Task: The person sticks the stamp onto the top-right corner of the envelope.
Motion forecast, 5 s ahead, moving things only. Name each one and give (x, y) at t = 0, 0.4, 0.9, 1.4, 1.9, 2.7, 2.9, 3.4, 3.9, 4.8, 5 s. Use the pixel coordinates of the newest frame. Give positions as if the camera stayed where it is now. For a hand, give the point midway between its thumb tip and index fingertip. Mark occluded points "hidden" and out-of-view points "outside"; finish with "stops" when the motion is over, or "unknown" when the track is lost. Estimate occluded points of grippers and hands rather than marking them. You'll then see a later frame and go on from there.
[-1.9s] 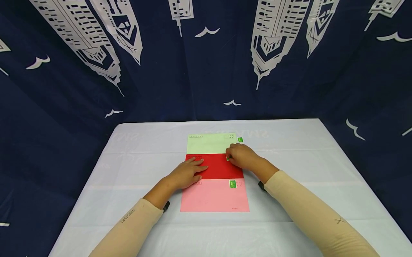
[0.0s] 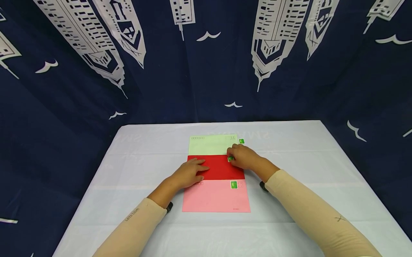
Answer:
left hand: (211, 173) (211, 173) (210, 164) (206, 157) (204, 151) (205, 148) (206, 148) stops
right hand: (234, 160) (234, 159) (241, 153) (245, 151) (250, 147) (250, 143) stops

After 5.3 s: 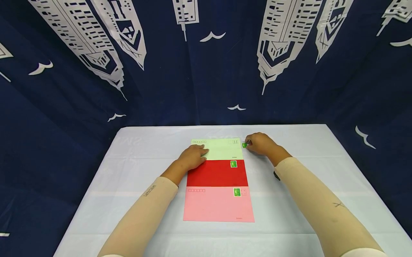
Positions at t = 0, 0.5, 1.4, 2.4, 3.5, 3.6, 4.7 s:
green postage stamp: (245, 145) (245, 144) (242, 144) (235, 142) (232, 141) stops
right hand: (251, 146) (252, 145) (249, 144) (241, 143) (238, 142) stops

